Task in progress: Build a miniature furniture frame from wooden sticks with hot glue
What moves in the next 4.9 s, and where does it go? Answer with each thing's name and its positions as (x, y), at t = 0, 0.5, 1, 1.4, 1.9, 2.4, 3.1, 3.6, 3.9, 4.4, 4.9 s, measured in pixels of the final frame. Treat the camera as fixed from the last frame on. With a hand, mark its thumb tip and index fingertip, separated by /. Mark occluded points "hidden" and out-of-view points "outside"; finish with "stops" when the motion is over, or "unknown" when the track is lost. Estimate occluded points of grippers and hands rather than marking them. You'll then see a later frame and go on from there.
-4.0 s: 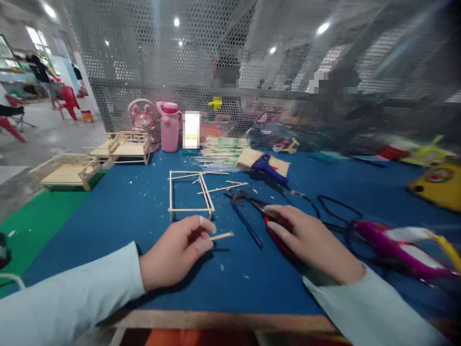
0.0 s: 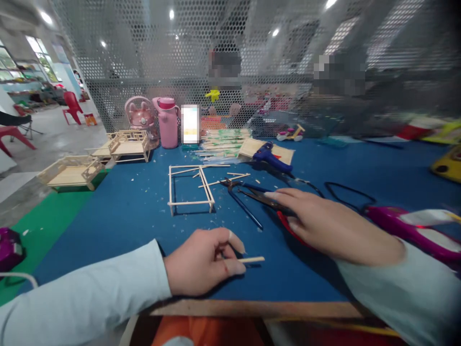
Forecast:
short wooden stick: (243, 260) (212, 232) (192, 214) (193, 212) (194, 211) (209, 205) (217, 196) (237, 177) (212, 200) (212, 200) (215, 197)
square wooden stick frame: (189, 186) (189, 186) (192, 186) (192, 186) (189, 186) (206, 181) (209, 172) (210, 172) (203, 183) stops
shears with red and yellow handles: (284, 211) (297, 212) stops
left hand: (247, 266)/(243, 255) (211, 212)/(204, 208) (161, 210)/(172, 204) (181, 217)/(179, 216) (181, 213)/(179, 216) (195, 205)/(193, 209) (199, 201)/(195, 208) (224, 188)/(218, 195) (205, 209)/(198, 216) (201, 208)/(196, 215) (202, 208)/(198, 212)
right hand: (284, 211)/(263, 198) (219, 223)/(222, 232) (209, 214)/(212, 220) (206, 211)/(211, 218) (224, 213)/(219, 203) (223, 208)/(228, 212) (235, 201)/(238, 205) (236, 190)/(237, 194) (230, 200)/(233, 204) (226, 198)/(231, 189) (237, 195)/(234, 182)

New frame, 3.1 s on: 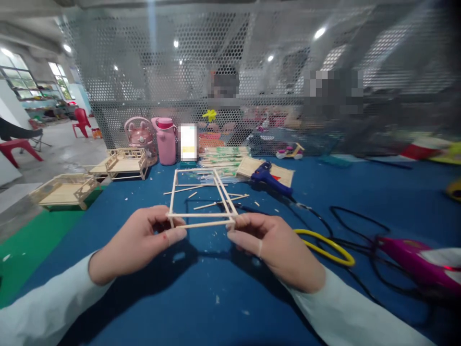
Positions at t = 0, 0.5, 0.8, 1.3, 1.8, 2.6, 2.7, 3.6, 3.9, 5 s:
short wooden stick: (207, 224) (227, 203) (203, 228) (203, 227) (205, 225) (195, 225) (197, 221) (196, 222) (197, 220) (201, 223)
square wooden stick frame: (200, 195) (203, 195) (195, 207) (193, 209) (194, 209) (191, 204) (192, 203) (189, 205) (187, 204) (194, 202)
left hand: (187, 230)/(183, 236) (213, 215)/(208, 222) (194, 238)/(187, 245) (189, 237)/(185, 244) (190, 237)/(186, 241) (182, 215)/(185, 220) (181, 215)/(185, 220) (188, 228)/(185, 227) (186, 225)/(183, 226) (187, 230)/(185, 229)
right hand: (225, 232)/(229, 234) (227, 217)/(229, 221) (222, 229)/(225, 232) (216, 226)/(223, 215) (228, 224)/(223, 210) (213, 222)/(207, 220) (214, 219)/(209, 218) (210, 219)/(205, 217) (216, 217)/(212, 210) (212, 222)/(214, 216)

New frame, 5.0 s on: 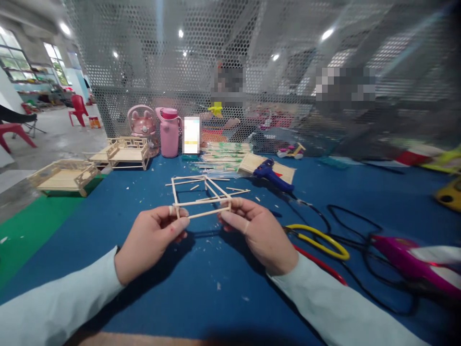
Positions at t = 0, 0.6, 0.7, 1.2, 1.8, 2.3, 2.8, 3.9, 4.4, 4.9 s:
left hand: (192, 219)/(189, 219) (194, 223)/(193, 214) (194, 223)/(194, 215) (190, 214)/(190, 217) (188, 212)/(188, 217) (182, 209)/(184, 211) (185, 210)/(189, 215) (188, 205)/(187, 214) (187, 214)/(187, 206) (187, 205)/(186, 203)

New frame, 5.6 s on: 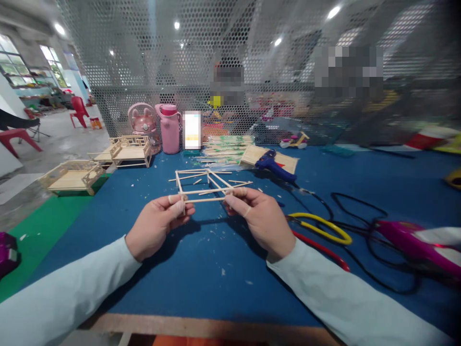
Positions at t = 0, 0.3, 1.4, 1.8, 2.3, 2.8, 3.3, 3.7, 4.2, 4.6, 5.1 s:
short wooden stick: (205, 200) (205, 201) (205, 197) (202, 203) (201, 222) stops
square wooden stick frame: (201, 184) (201, 183) (201, 183) (200, 182) (197, 190) (196, 188) (196, 180) (195, 174) (198, 193) (203, 195) (204, 198)
left hand: (193, 201)/(190, 202) (192, 201)/(189, 203) (189, 196)/(188, 200) (183, 206)/(186, 207) (185, 218)/(182, 217) (188, 214)/(187, 213) (188, 190)/(186, 194) (170, 167)/(169, 174) (181, 184)/(180, 187) (183, 210)/(178, 209) (188, 227)/(187, 226)
right hand: (223, 196)/(225, 199) (223, 196)/(226, 200) (226, 203)/(221, 193) (219, 210)/(217, 205) (270, 233)/(262, 212) (238, 216)/(234, 202) (214, 182)/(205, 173) (219, 185)/(218, 181) (210, 212)/(210, 216) (229, 194)/(225, 199) (239, 211)/(246, 211)

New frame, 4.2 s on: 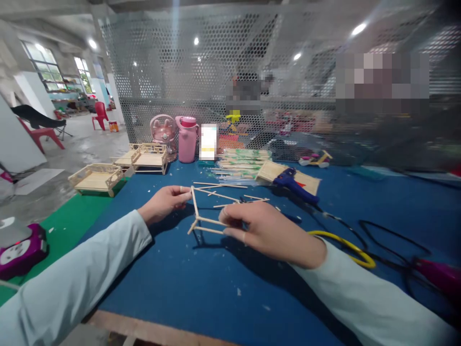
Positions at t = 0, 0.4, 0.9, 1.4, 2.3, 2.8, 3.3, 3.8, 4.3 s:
short wooden stick: (211, 231) (211, 231) (211, 231) (211, 231) (217, 240) (235, 315) (214, 210) (212, 211) (217, 212)
square wooden stick frame: (215, 207) (219, 209) (219, 212) (218, 210) (211, 198) stops
left hand: (198, 196)/(196, 198) (198, 222)/(193, 220) (202, 240)/(201, 238) (200, 238)/(199, 237) (210, 225)/(207, 216) (207, 213)/(204, 214) (209, 220)/(207, 214) (209, 216)/(208, 219) (206, 215)/(201, 224)
right hand: (227, 227)/(227, 232) (246, 210)/(241, 215) (254, 229)/(262, 229) (265, 232)/(261, 228) (222, 242)/(217, 233) (233, 280)/(222, 289) (226, 209)/(216, 206) (225, 209)/(212, 208) (248, 215)/(245, 194)

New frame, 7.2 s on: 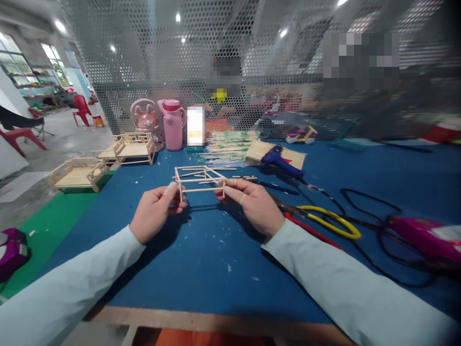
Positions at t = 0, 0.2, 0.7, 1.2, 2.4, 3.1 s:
square wooden stick frame: (199, 178) (199, 176) (200, 168) (200, 178) stops
left hand: (189, 183)/(187, 196) (192, 188)/(189, 194) (189, 195)/(189, 193) (191, 189)/(190, 189) (195, 190)/(190, 197) (195, 193)/(191, 197)
right hand: (220, 187)/(218, 185) (222, 186)/(218, 182) (221, 192)/(218, 184) (222, 191)/(218, 176) (219, 187)/(221, 186) (218, 182)/(220, 187)

